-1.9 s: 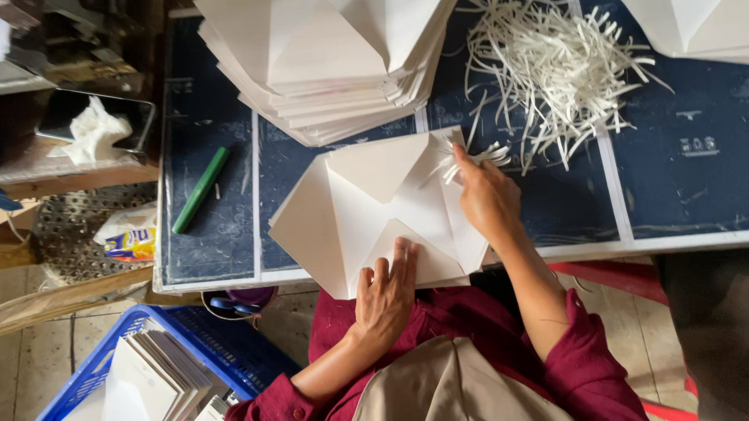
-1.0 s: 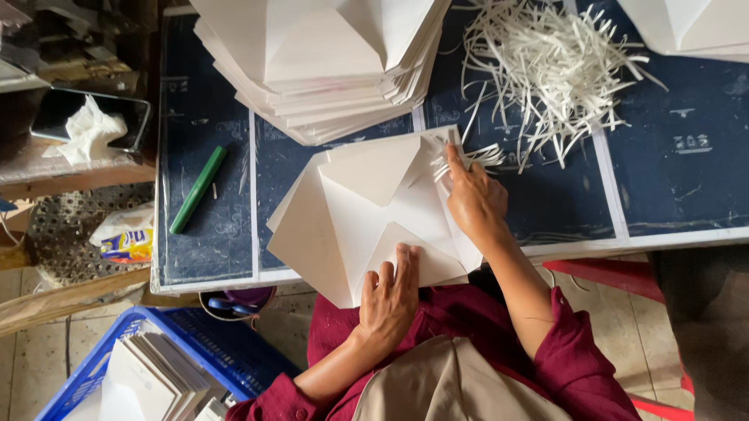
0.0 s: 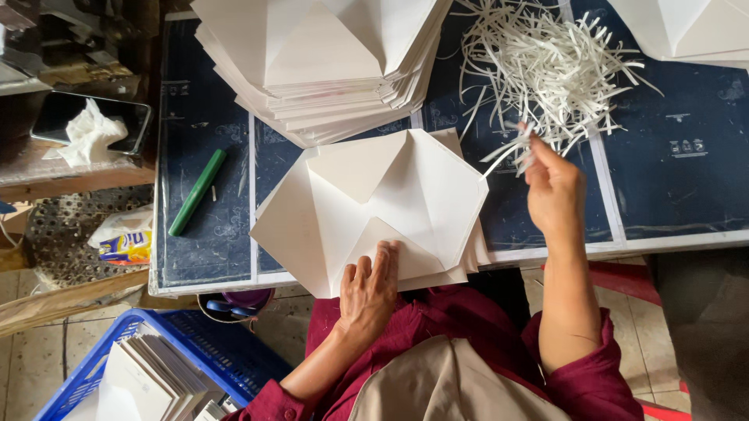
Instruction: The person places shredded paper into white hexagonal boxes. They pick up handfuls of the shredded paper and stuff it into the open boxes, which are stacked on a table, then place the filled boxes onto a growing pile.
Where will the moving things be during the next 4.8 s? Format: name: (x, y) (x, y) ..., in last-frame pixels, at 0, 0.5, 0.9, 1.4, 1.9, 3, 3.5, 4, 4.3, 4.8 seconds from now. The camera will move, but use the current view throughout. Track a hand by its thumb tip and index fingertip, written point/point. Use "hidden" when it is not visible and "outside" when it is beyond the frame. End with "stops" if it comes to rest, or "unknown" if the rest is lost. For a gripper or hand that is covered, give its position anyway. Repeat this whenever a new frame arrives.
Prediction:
bunch of white paper strips: (523, 145) (458, 155) (475, 245) (474, 251) (472, 242) (519, 191) (501, 179) (464, 181) (465, 180) (489, 156)
white paper envelope: (370, 213) (364, 211) (365, 204) (370, 205) (369, 206) (403, 214) (396, 207) (389, 212) (394, 211) hidden
white paper envelope: (321, 15) (321, 15) (321, 15) (321, 15) (321, 15) (321, 15) (321, 15) (321, 15) (334, 14) (389, 210)
left hand: (378, 278)/(392, 245) (379, 276)/(392, 242) (370, 263)/(388, 235) (373, 265)/(389, 237) (373, 267)/(391, 238) (374, 246)/(342, 188) (432, 250)/(408, 178) (382, 150)/(377, 92) (359, 102)/(346, 28) (383, 280)/(425, 242)
right hand: (535, 163)/(524, 135) (465, 162)/(452, 141) (489, 260)/(454, 248) (489, 263)/(456, 255) (486, 257)/(452, 247) (495, 211)/(485, 183) (480, 201)/(470, 175) (457, 201)/(443, 168) (457, 201)/(446, 167) (491, 173)/(488, 139)

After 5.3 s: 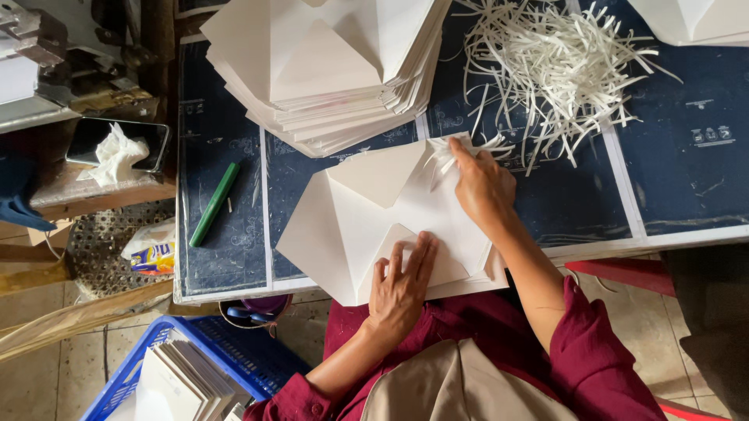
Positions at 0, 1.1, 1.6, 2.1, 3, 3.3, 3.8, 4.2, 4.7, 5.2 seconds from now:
bunch of white paper strips: (466, 152) (567, 175) (478, 185) (470, 187) (478, 182) (476, 184) (480, 184) (486, 183) (497, 182) (472, 186)
white paper envelope: (389, 216) (415, 212) (403, 213) (398, 208) (394, 216) stops
white paper envelope: (322, 23) (322, 23) (322, 23) (330, 38) stops
left hand: (408, 277)/(434, 243) (455, 303)/(447, 240) (430, 262)/(405, 206) (365, 139)/(344, 55) (415, 198)/(418, 179) (406, 183)/(420, 154) (425, 197)/(433, 155) (438, 196)/(431, 163) (460, 200)/(446, 149) (427, 242)/(429, 169)
right hand: (462, 164)/(449, 142) (574, 188)/(562, 158) (467, 205)/(449, 178) (468, 214)/(445, 179) (462, 207)/(443, 177) (462, 205)/(444, 175) (465, 203)/(452, 172) (478, 197)/(466, 168) (478, 196)/(465, 171) (461, 208)/(448, 179)

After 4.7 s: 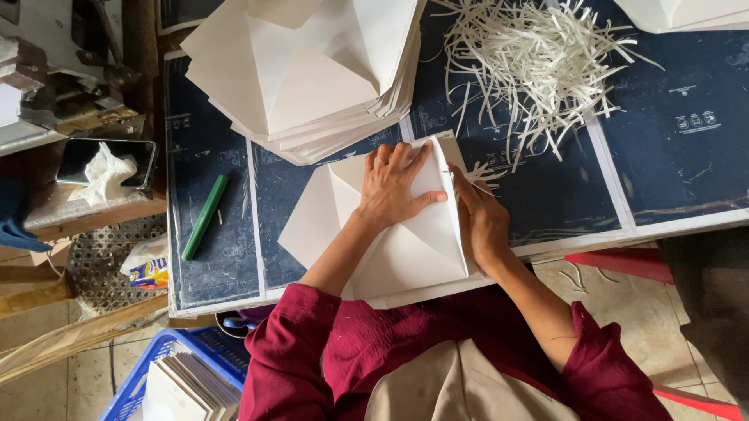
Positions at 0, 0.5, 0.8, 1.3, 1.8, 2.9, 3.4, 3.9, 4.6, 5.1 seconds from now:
bunch of white paper strips: (480, 178) (457, 182) (449, 184) (457, 181) (483, 170) (434, 142) (471, 234) (538, 146) (451, 144) (473, 162)
white paper envelope: (307, 40) (307, 40) (305, 34) (300, 31) (380, 207) (378, 224) (361, 208) (380, 216) stops
left hand: (444, 197)/(429, 147) (415, 241)/(414, 168) (377, 134)/(368, 100) (353, 100)/(288, 18) (373, 274)/(394, 236) (395, 286)/(421, 253) (363, 269)/(387, 239) (403, 293)/(405, 257) (415, 274)/(389, 212) (432, 269)/(411, 205)
right hand: (462, 193)/(447, 168) (447, 206)/(432, 177) (446, 204)/(428, 177) (454, 205)/(432, 173) (456, 200)/(454, 191) (435, 161)/(417, 138) (494, 246)/(450, 241) (544, 158)/(523, 130) (451, 158)/(436, 140) (460, 189)/(442, 164)

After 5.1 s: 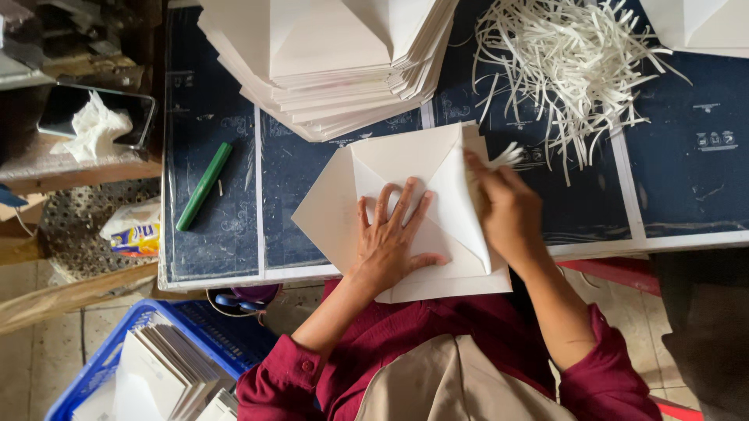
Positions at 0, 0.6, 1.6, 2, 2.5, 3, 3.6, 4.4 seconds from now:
bunch of white paper strips: (501, 159) (469, 170) (465, 141) (492, 236) (552, 165) (492, 139) (505, 171) (494, 171)
white paper envelope: (328, 12) outside (400, 209) (384, 195) (392, 209) (382, 212) (409, 212) (425, 216)
white paper envelope: hidden hidden outside outside outside outside outside (390, 81)
left hand: (445, 264)/(430, 196) (368, 98)/(350, 3) (404, 271)/(428, 227) (378, 257)/(404, 212) (389, 267)/(412, 225) (392, 271)/(411, 228) (465, 259)/(436, 194) (380, 150)/(393, 101)
right hand: (483, 185)/(468, 157) (461, 195)/(445, 160) (481, 150)/(466, 125) (508, 253)/(469, 242) (558, 173)/(539, 139) (509, 155)/(493, 121) (486, 191)/(475, 159) (480, 196)/(468, 158)

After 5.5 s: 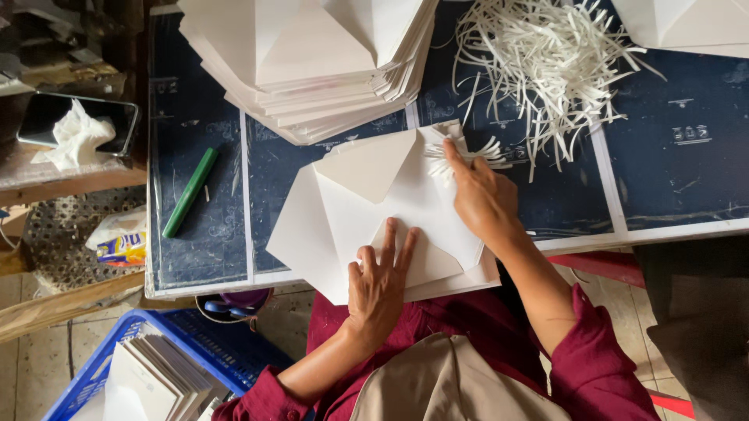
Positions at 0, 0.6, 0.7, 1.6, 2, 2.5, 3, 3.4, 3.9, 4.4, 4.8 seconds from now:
bunch of white paper strips: (463, 157) (486, 173) (481, 167) (486, 240) (553, 153) (452, 171) (453, 173) (495, 146) (454, 138) (478, 154) (469, 142)
white paper envelope: (311, 12) (311, 12) (311, 12) (311, 12) (311, 12) (311, 12) (335, 45) (377, 215) (377, 212) (383, 212) (381, 220)
left hand: (379, 282)/(414, 233) (379, 281)/(414, 232) (378, 281)/(414, 233) (361, 268)/(398, 225) (379, 263)/(371, 200) (386, 222)/(388, 179) (338, 119)/(347, 77) (374, 283)/(416, 243) (384, 284)/(424, 241) (385, 283)/(421, 246) (392, 274)/(426, 246)
right hand: (465, 181)/(446, 146) (485, 190)/(467, 164) (481, 183)/(464, 158) (508, 258)/(463, 245) (566, 162)/(552, 130) (450, 197)/(427, 171) (448, 198)/(423, 171) (502, 172)/(479, 138) (451, 160)/(438, 140) (483, 171)/(465, 142) (466, 159)/(448, 126)

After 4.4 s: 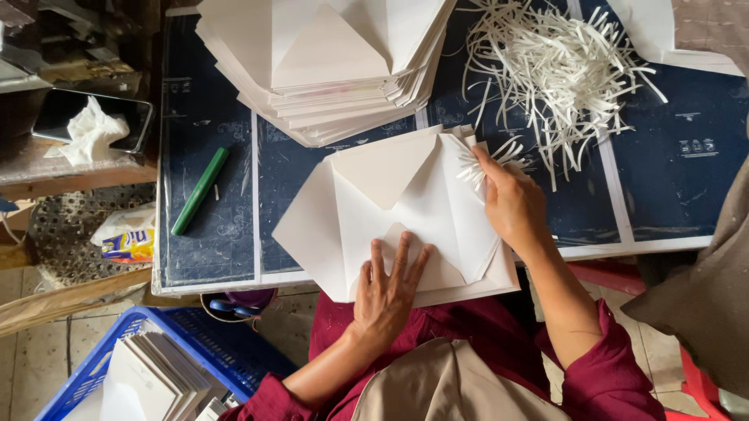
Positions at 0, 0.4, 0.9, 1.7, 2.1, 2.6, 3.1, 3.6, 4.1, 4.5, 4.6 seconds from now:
bunch of white paper strips: (487, 161) (478, 149) (491, 229) (498, 249) (497, 230) (548, 160) (461, 187) (465, 172) (468, 158) (483, 188) (486, 221)
white paper envelope: (392, 216) (391, 224) (385, 205) (393, 206) (390, 205) (411, 202) (392, 208) hidden hidden hidden hidden
white paper envelope: (328, 14) (328, 14) (328, 14) (328, 14) (328, 14) (328, 14) (328, 14) (408, 198) (398, 223) (389, 206) (390, 203)
left hand: (390, 287)/(428, 251) (399, 278)/(434, 250) (382, 276)/(417, 238) (382, 266)/(418, 239) (385, 265)/(415, 239) (428, 272)/(414, 198) (351, 109)/(333, 37) (372, 256)/(404, 216) (402, 277)/(440, 254) (381, 274)/(421, 241) (381, 266)/(417, 240)
right hand: (491, 179)/(474, 149) (475, 166)/(458, 133) (506, 249)/(468, 236) (520, 272)/(475, 256) (510, 249)/(470, 228) (523, 186)/(510, 157) (461, 209)/(437, 178) (475, 198)/(468, 187) (471, 180)/(452, 146) (486, 203)/(457, 185) (498, 230)/(462, 215)

